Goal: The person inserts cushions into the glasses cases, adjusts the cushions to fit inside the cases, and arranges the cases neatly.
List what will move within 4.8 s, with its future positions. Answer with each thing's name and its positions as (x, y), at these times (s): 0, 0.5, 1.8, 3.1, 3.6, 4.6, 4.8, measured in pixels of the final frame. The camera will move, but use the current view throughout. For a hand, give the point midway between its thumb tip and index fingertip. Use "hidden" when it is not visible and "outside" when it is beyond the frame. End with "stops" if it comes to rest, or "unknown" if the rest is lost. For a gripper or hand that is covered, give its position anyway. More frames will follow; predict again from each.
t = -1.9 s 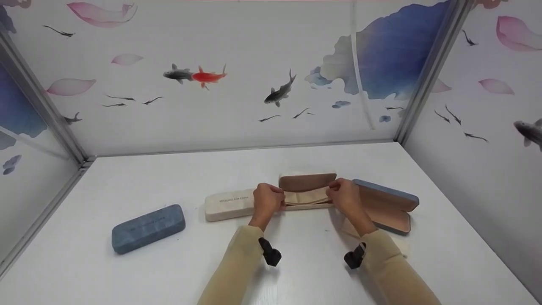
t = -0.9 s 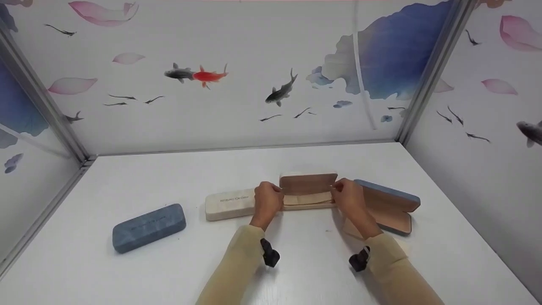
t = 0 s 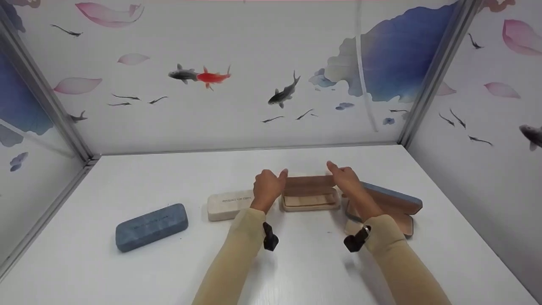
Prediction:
left hand: (288, 179) (291, 181) (285, 178) (287, 188) (285, 195) stops
right hand: (336, 168) (340, 173) (333, 179) (333, 189) (329, 194) (329, 200) (332, 197)

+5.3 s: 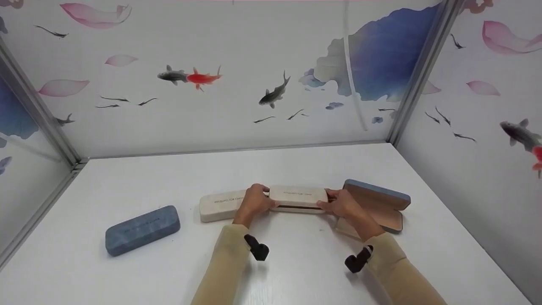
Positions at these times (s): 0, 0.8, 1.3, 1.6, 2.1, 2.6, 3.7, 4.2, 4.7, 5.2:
folded cream cloth cushion: (363, 234) (363, 234) (363, 234) (363, 234) (363, 234) (363, 234) (363, 234) (369, 239) (370, 236) (372, 222)
left hand: (278, 197) (276, 199) (275, 198) (278, 195) (284, 180) (317, 185) (346, 214) (344, 227) (347, 224) (348, 212)
right hand: (325, 197) (324, 198) (323, 200) (324, 200) (339, 201) (367, 207) (396, 236) (394, 245) (397, 243) (396, 225)

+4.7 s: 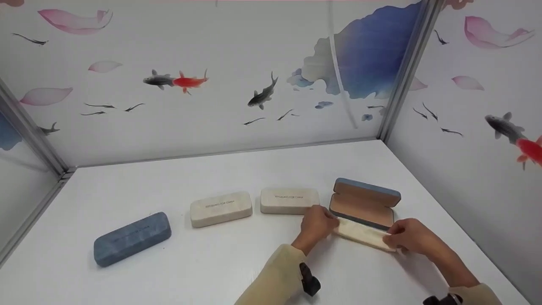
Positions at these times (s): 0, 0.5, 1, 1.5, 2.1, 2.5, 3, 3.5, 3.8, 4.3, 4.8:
folded cream cloth cushion: (362, 234) (364, 220) (363, 207) (363, 205) (363, 208) (362, 211) stops
left hand: (339, 223) (339, 211) (337, 198) (337, 195) (337, 198) (336, 199) (336, 184) (345, 183) stops
right hand: (389, 240) (387, 222) (388, 208) (392, 207) (392, 210) (392, 211) (404, 198) (403, 186) (396, 193) (391, 197) (391, 199)

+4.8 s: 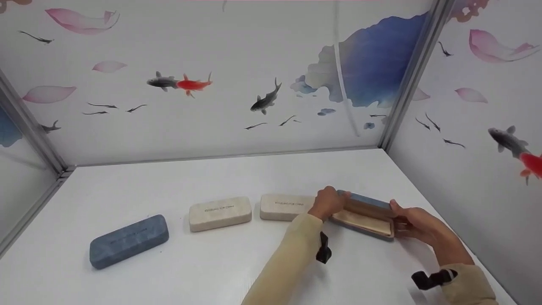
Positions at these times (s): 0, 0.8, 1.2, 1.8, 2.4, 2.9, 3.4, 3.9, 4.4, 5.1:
left hand: (345, 194) (343, 199) (344, 203) (343, 202) (343, 206) (343, 206) (342, 210) stops
right hand: (392, 209) (391, 213) (391, 212) (391, 213) (392, 214) (392, 216) (392, 220) stops

